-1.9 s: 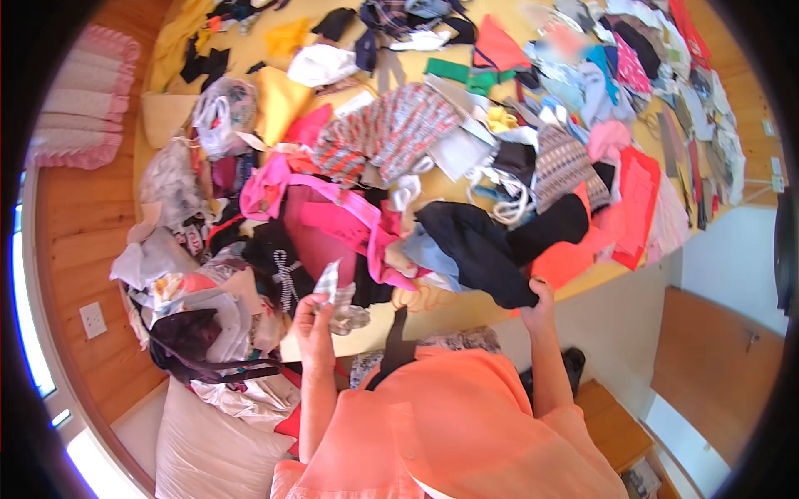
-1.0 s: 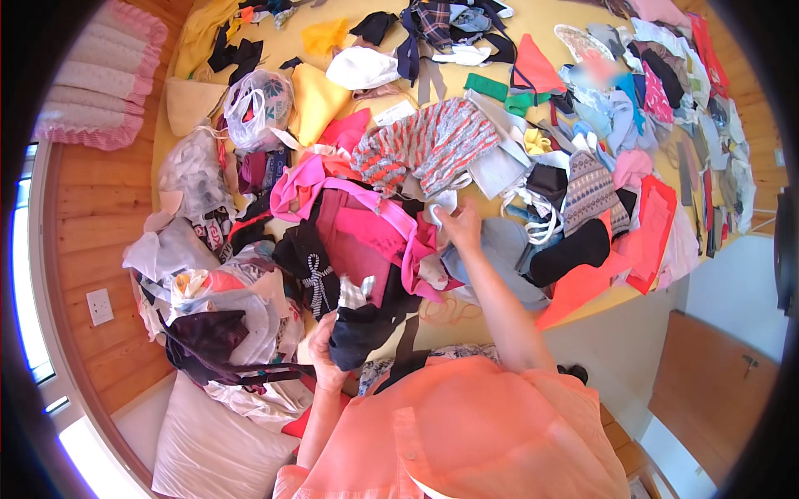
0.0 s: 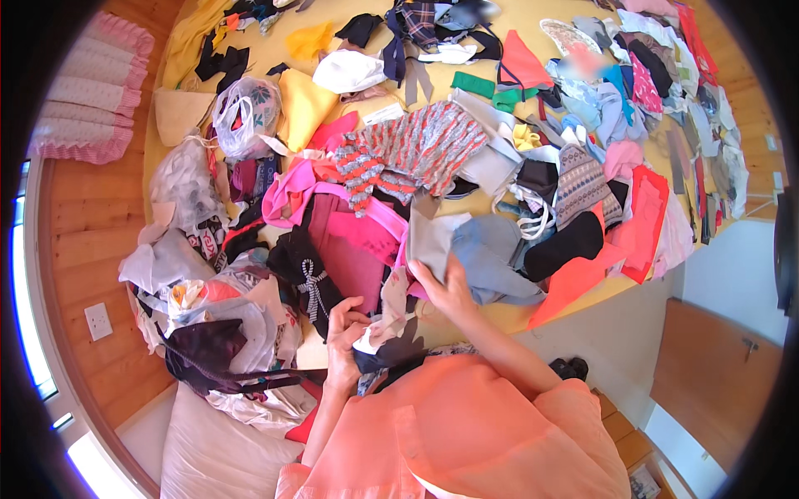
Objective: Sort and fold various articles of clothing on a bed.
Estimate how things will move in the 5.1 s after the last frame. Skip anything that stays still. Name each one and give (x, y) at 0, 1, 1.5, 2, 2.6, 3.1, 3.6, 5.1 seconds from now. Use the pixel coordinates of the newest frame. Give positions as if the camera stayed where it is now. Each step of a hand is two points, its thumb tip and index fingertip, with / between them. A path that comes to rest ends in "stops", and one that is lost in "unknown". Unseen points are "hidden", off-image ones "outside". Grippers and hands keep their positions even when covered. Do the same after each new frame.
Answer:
orange and gray striped knit fabric: (412, 150) (412, 150) (412, 150) (412, 150) (412, 150) (424, 151) (402, 154) (397, 225)
black cloth piece: (387, 352) (393, 361) (393, 367) (385, 360) (325, 399) (150, 454) (131, 347) hidden
small white fabric scrap: (366, 341) (376, 352) (377, 358) (365, 355) hidden hidden hidden hidden
cream printed fabric scrap: (393, 306) (400, 314) (402, 318) (389, 314) (331, 374) (125, 419) hidden hidden
taupe fabric strip: (427, 237) (534, 274) (512, 251) (507, 252) (321, 347) hidden hidden hidden
left hand: (377, 336)/(372, 322) (389, 351)/(386, 340) (389, 357)/(383, 346) (380, 347)/(375, 335) (310, 385)/(320, 371) (125, 411)/(133, 404) (121, 352)/(117, 353) (297, 247)/(326, 199)
right hand: (417, 261)/(421, 253) (571, 311)/(577, 304) (482, 264)/(491, 259) (520, 266)/(527, 267) (421, 248)/(425, 243) (456, 161)/(455, 160) (449, 164)/(448, 154) (415, 261)/(458, 183)

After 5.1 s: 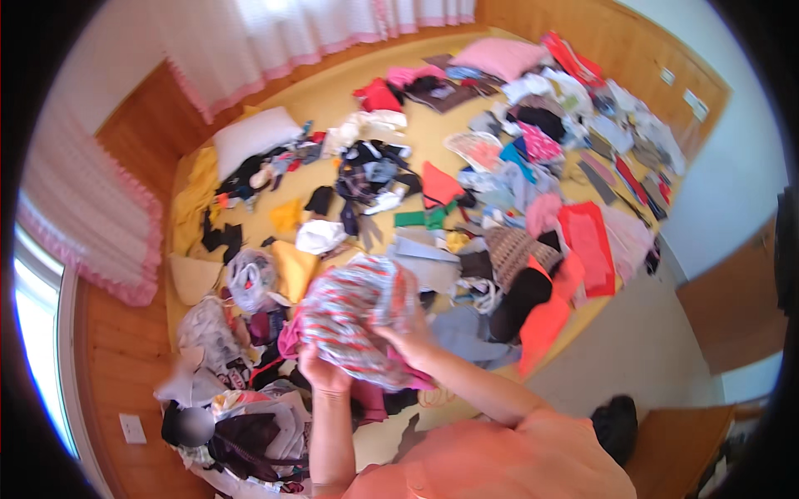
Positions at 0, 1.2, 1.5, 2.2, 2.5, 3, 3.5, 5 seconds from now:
orange and gray striped knit fabric: (356, 318) (506, 294) (474, 319) (527, 300) (536, 300) (534, 301) (531, 303) (549, 298)
left hand: (302, 342)/(313, 313) (297, 336)/(294, 314) (341, 363)/(343, 350) (533, 351)/(538, 330) (490, 331)/(490, 316) (459, 314)/(449, 297) (465, 305)/(459, 292) (389, 342)/(381, 329)
right hand: (366, 329)/(382, 284) (603, 272)/(589, 254) (565, 293)/(561, 287) (570, 289)/(554, 290) (561, 294)/(552, 296) (571, 301)/(574, 292) (559, 288)/(554, 274) (544, 286)/(540, 275)

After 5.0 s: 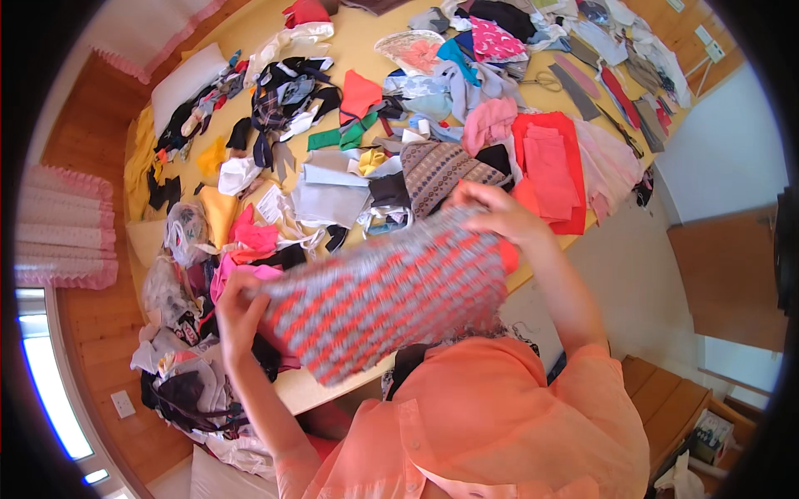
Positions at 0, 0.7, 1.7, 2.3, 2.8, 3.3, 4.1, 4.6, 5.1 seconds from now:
orange and gray striped knit fabric: (385, 297) (366, 266) (365, 267) (409, 299) (409, 299) (409, 299) (409, 299) (417, 302) (409, 259)
gray-brown patterned knit fabric: (443, 171) (446, 170) (508, 113) (385, 257) (389, 258) (371, 255) (372, 255) (376, 256) (449, 244)
left hand: (267, 298)/(257, 285) (326, 291)/(312, 290) (326, 299)/(324, 295) (331, 309)/(323, 297) (333, 300)/(324, 295) (317, 306)/(314, 301) (307, 308)/(307, 303) (316, 293)/(305, 285) (447, 299)/(441, 277)
right hand: (467, 229)/(466, 211) (463, 166)/(474, 166) (541, 87)/(531, 60) (365, 317)/(355, 300) (452, 267)/(461, 266) (423, 233)/(431, 225) (438, 243)/(427, 206) (460, 283)/(456, 265) (459, 273)/(450, 271)

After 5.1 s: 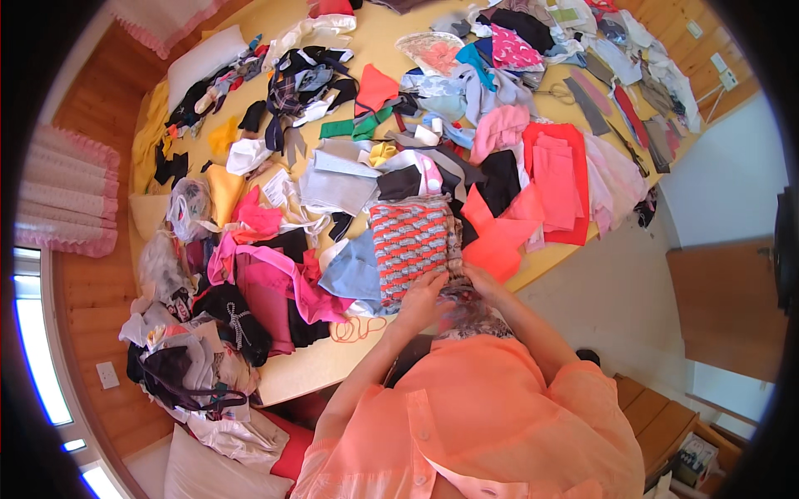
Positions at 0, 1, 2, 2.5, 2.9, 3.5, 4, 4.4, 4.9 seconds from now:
orange and gray striped knit fabric: (412, 249) (417, 247) (412, 244) (410, 243) (401, 230) (411, 239) (409, 247) (438, 232) (439, 243)
gray-brown patterned knit fabric: (452, 240) (451, 239) (449, 235) (452, 237) (436, 232) (456, 250) (413, 210) (440, 217) (437, 217)
left hand: (445, 294)/(441, 271) (422, 279)/(422, 261) (449, 279)/(427, 260) (433, 283)/(429, 263) (379, 269)/(380, 257) (430, 299)/(430, 273) (402, 269)/(374, 250) (457, 285)/(448, 257) (433, 265)/(436, 251)
right hand: (459, 271)/(450, 268) (467, 298)/(463, 296) (465, 313)/(464, 304) (460, 310)/(468, 302) (472, 270)/(462, 260) (468, 257)/(464, 242) (427, 259)/(428, 242) (445, 240)/(440, 240) (450, 235)/(440, 239)

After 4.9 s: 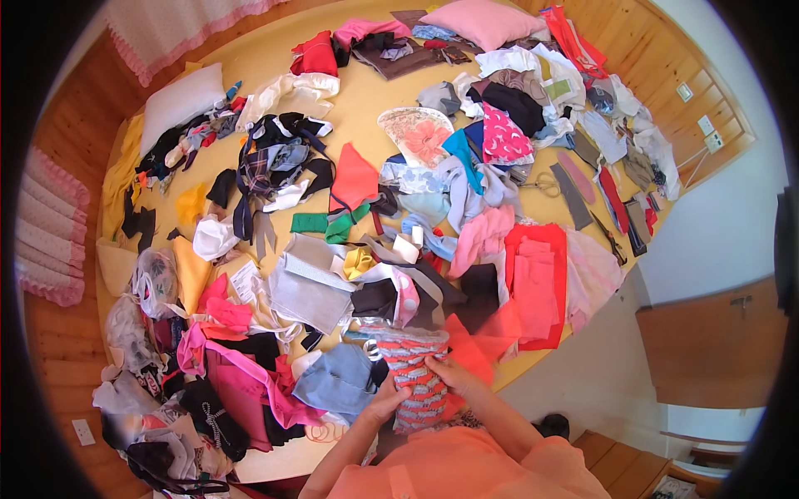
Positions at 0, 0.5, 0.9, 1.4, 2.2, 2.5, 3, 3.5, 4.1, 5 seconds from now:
orange and gray striped knit fabric: (416, 374) (400, 377) (421, 381) (379, 368) (303, 354) (306, 354) (296, 351) (296, 357) stops
gray-brown patterned knit fabric: (412, 336) (396, 335) (424, 337) (383, 321) (327, 330) (333, 330) (321, 323) hidden hidden hidden
long green fabric strip: (345, 225) (345, 225) (345, 225) (345, 225) (345, 225) (345, 223) (375, 260) (400, 389) (388, 454) (460, 467)
left hand: (409, 390)/(410, 364) (402, 397)/(397, 369) (424, 406)/(430, 373) (388, 400)/(356, 367) (322, 351)/(302, 334) (327, 353)/(307, 333) (315, 343)/(295, 324) (366, 417)/(380, 387) (356, 454)/(355, 451) (457, 457)/(454, 434)
right hand: (426, 357)/(414, 355) (401, 372)/(425, 320) (434, 370)/(424, 334) (382, 341)/(385, 328) (348, 322)/(348, 313) (345, 235)/(339, 228) (385, 244)/(376, 236) (422, 369)/(403, 362) (445, 440)/(443, 435) (469, 464)/(472, 455)

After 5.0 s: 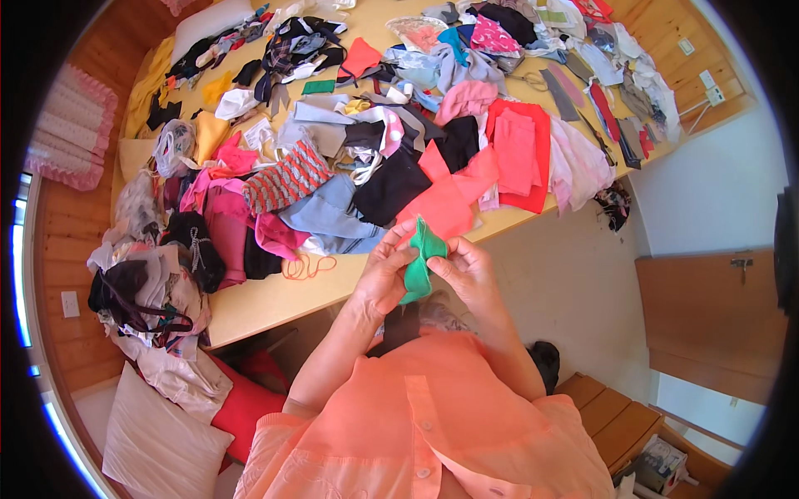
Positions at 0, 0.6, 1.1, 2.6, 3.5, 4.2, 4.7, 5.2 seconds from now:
long green fabric strip: (421, 259) (417, 263) (415, 263) (425, 272) (394, 267) (410, 273) (405, 288) (409, 290)
left hand: (418, 248)/(418, 224) (415, 242)/(421, 245) (411, 245)/(415, 247) (425, 270)/(428, 259) (334, 249)/(335, 235) (409, 302)/(412, 292) (394, 280)/(403, 282) (396, 280)/(406, 278)
right hand: (432, 261)/(435, 254) (438, 251)/(430, 254) (437, 250)/(428, 255) (436, 261)/(427, 261) (405, 273)/(402, 270) (420, 271)/(421, 265) (419, 292)/(417, 272) (421, 272)/(419, 267)

